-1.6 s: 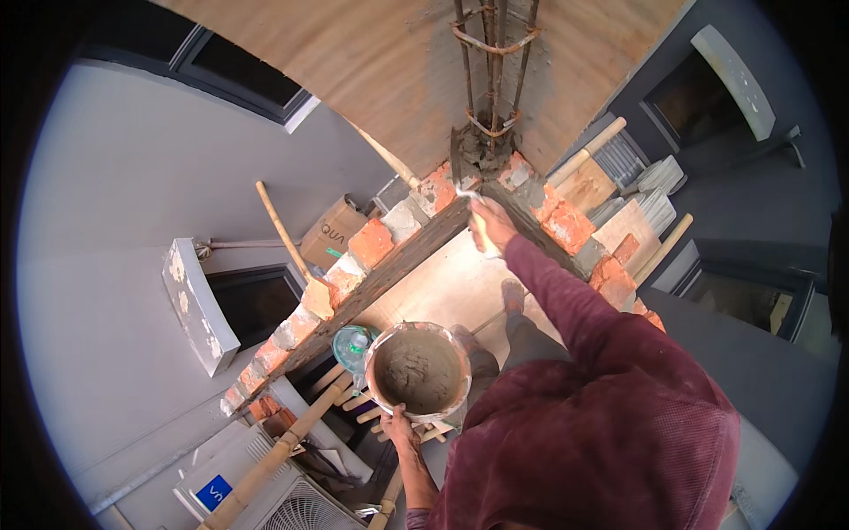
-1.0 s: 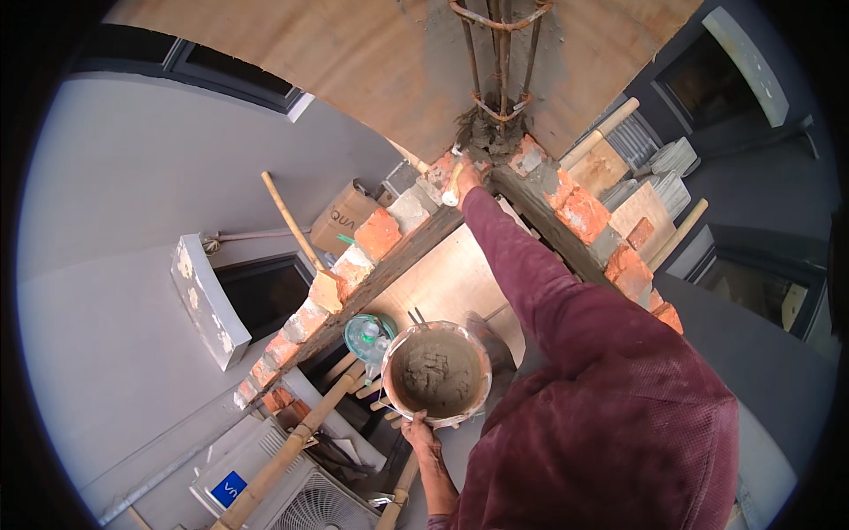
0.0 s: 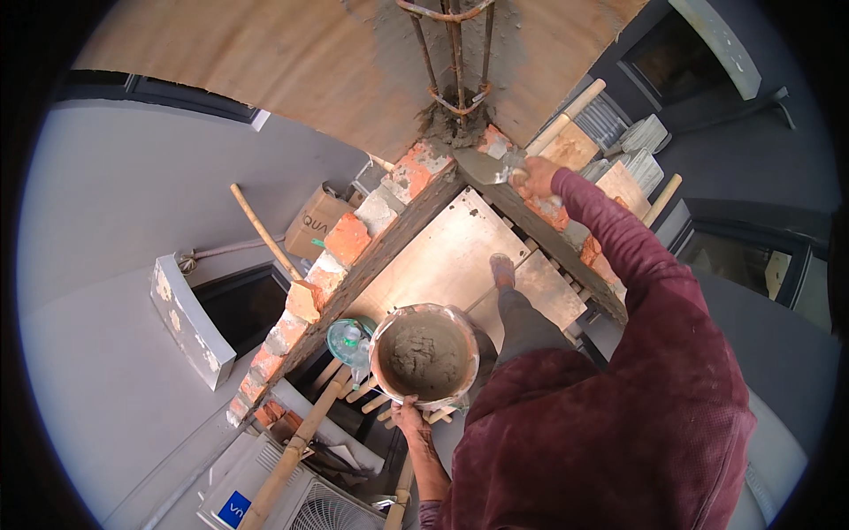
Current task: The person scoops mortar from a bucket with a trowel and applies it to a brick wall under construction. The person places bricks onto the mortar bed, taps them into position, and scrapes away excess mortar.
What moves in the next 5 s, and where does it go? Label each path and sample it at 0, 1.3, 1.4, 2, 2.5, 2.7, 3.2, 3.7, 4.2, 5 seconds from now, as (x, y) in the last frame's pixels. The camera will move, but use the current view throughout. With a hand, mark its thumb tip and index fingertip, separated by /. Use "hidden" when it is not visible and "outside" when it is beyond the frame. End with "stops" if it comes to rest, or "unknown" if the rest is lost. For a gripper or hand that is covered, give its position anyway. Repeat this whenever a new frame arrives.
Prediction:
round mortar bucket: (424, 356) (424, 352) (423, 354) (434, 339) (414, 307) (401, 310) (396, 343) (371, 329) (383, 321) (418, 412)
wooden-handled metal trowel: (504, 172) (450, 184) (447, 194) (448, 144) (445, 276) (425, 297) (449, 310) (410, 338) (467, 207) (448, 142)
left hand: (416, 398)/(408, 391) (414, 393)/(406, 387) (414, 395)/(407, 388) (417, 381)/(412, 377) (379, 328)/(386, 342) (367, 325)/(373, 328) (377, 343)/(372, 324) (337, 358)/(340, 346) (355, 349)/(360, 347) (425, 441)/(420, 440)
right hand: (510, 179)/(514, 178) (456, 187)/(459, 197) (461, 198)/(460, 209) (455, 151)/(443, 157) (492, 297)/(473, 277) (473, 316)/(447, 297) (488, 320)/(473, 313) (451, 354)/(434, 343) (493, 216)/(483, 215) (458, 141)/(448, 154)

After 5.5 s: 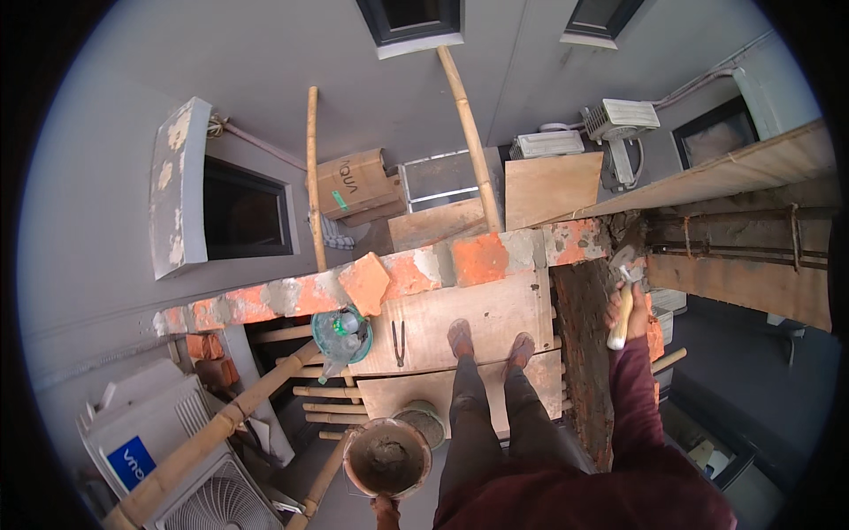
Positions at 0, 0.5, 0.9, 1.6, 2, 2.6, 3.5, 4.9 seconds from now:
round mortar bucket: (387, 458) (380, 437) (375, 429) (361, 420) (367, 408) (427, 377) (535, 348) (593, 374)
wooden-handled metal trowel: (626, 278) (610, 274) (606, 269) (597, 234) (600, 276) (645, 293) (518, 353) (578, 380)
left hand: (384, 489)/(380, 487) (374, 469)/(370, 463) (370, 461)/(366, 453) (357, 459)/(350, 453) (352, 445)/(354, 438) (389, 417)/(378, 398) (532, 342)/(501, 318) (568, 362)/(559, 368)
right hand: (638, 283)/(621, 283) (625, 281)/(608, 282) (616, 275)/(602, 282) (607, 235)/(591, 236) (609, 277)/(598, 288) (650, 295)/(639, 301) (505, 390)/(514, 373) (587, 412)/(582, 398)

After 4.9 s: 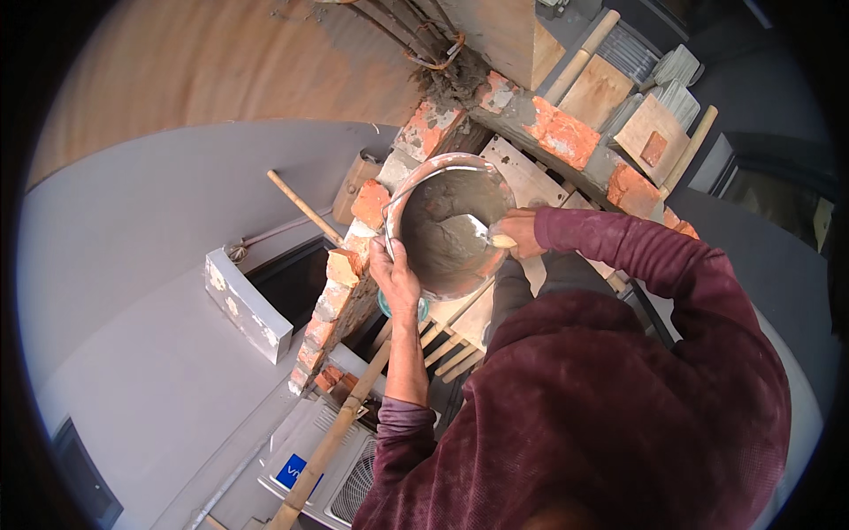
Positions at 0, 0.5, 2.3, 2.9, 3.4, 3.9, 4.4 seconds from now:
round mortar bucket: (450, 227) (445, 217) (437, 266) (436, 285) (437, 297) (441, 294) (434, 299)
wooden-handled metal trowel: (478, 232) (482, 239) (482, 70) (503, 141) (500, 129) (474, 138) (442, 111)
left hand: (394, 240)/(397, 246) (391, 247)/(399, 249) (404, 291)/(409, 290) (403, 314)/(407, 313) (407, 331)/(409, 327) (411, 326)/(414, 322) (419, 327)/(424, 331)
right hand: (516, 253)/(503, 243) (518, 259)/(505, 249) (514, 60)/(497, 78) (551, 156)/(537, 142) (536, 135)/(526, 118) (488, 153)/(490, 149) (452, 106)/(445, 118)

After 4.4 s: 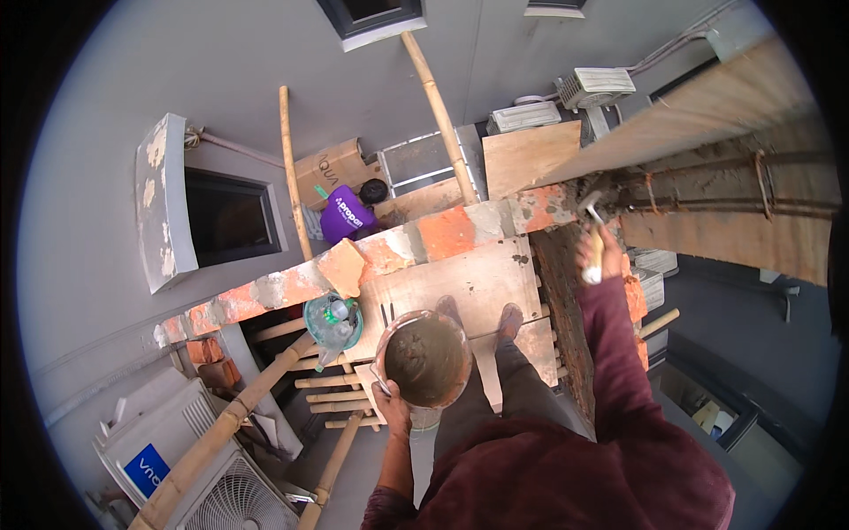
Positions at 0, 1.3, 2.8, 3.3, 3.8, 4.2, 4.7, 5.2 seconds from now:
round mortar bucket: (423, 359) (387, 383) (365, 362) (386, 359) (410, 356) (466, 321) (533, 309) (521, 331)
wooden-handled metal trowel: (592, 216) (634, 351) (637, 284) (634, 219) (639, 218) (662, 274) (544, 306) (535, 352)
left hand: (391, 379)/(391, 384) (377, 416)/(372, 411) (350, 407)/(352, 397) (365, 404)/(364, 397) (386, 399)/(381, 381) (429, 360)/(420, 343) (490, 316)/(472, 300) (485, 327)/(461, 315)
right hand: (603, 222)/(589, 224) (621, 382)/(631, 373) (621, 309)/(628, 290) (621, 240)/(621, 234) (634, 247)/(635, 243) (651, 307)/(653, 295) (559, 354)/(556, 331) (556, 382)/(551, 352)

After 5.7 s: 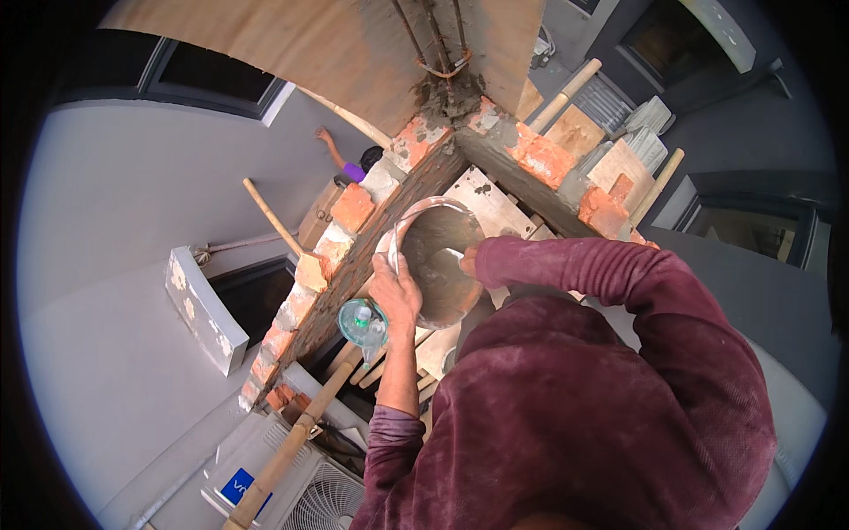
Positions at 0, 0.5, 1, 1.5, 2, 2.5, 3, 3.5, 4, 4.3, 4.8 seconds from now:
round mortar bucket: (434, 262) (429, 252) (399, 262) (405, 268) (396, 241) (398, 232) (403, 233) (407, 246) (401, 250) (396, 210) (420, 272)
wooden-handled metal trowel: (450, 253) (456, 270) (444, 219) (457, 225) (419, 242) (408, 201) (429, 201) (434, 264) (444, 212) (433, 181) (432, 241)
left hand: (399, 256)/(390, 259) (374, 280)/(379, 282) (360, 295)/(363, 296) (358, 287)/(363, 297) (330, 251)/(331, 243) (334, 241)/(337, 247) (355, 225)/(349, 231) (363, 264)/(363, 270) (357, 283)/(356, 282) (353, 245)/(349, 243) (372, 272)/(368, 278)
right hand: (489, 282)/(480, 275) (493, 289)/(481, 278) (496, 234)/(477, 220) (505, 245)/(489, 229) (481, 248)/(443, 227) (477, 250)/(451, 215) (469, 244)/(467, 238) (481, 281)/(462, 270) (489, 213)/(470, 211) (463, 187)/(458, 186) (457, 276)/(452, 258)

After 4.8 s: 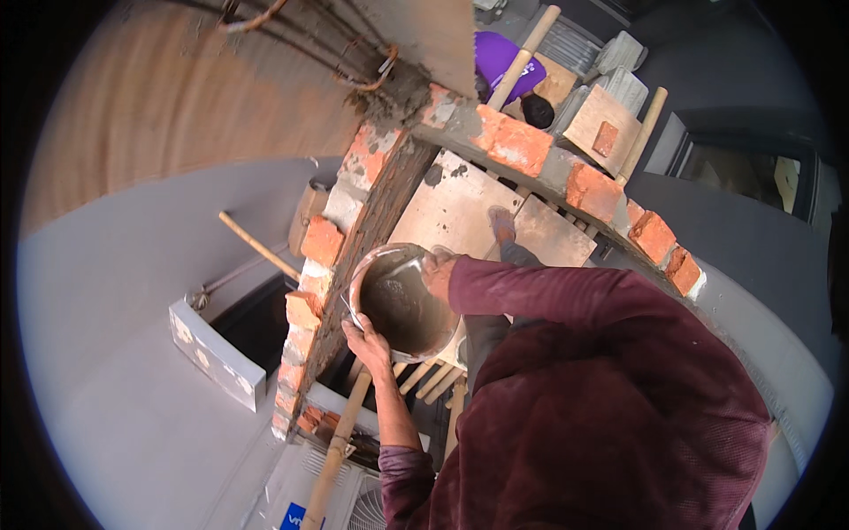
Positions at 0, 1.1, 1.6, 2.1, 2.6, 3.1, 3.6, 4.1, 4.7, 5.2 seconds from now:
round mortar bucket: (405, 302) (401, 297) (417, 278) (423, 304) (417, 312) (416, 328) (402, 323) (352, 338) (326, 341) (302, 347)
wooden-handled metal trowel: (409, 266) (487, 234) (466, 176) (455, 185) (441, 231) (440, 275) (426, 233) (363, 314) (305, 312) (321, 324)
left hand: (355, 318)/(355, 321) (403, 336)/(399, 332) (414, 309)/(403, 307) (419, 332)/(410, 327) (417, 340)/(410, 338) (416, 360)/(408, 358) (390, 361)/(384, 359) (297, 361)/(307, 352) (283, 360)/(290, 350) (264, 374)/(271, 360)
right hand: (443, 296)/(433, 278) (491, 254)/(495, 244) (477, 193)/(477, 183) (468, 200)/(466, 190) (456, 238)/(451, 231) (471, 282)/(466, 277) (464, 240)/(455, 230) (430, 311)/(390, 298) (384, 304)/(335, 298) (373, 329)/(345, 312)

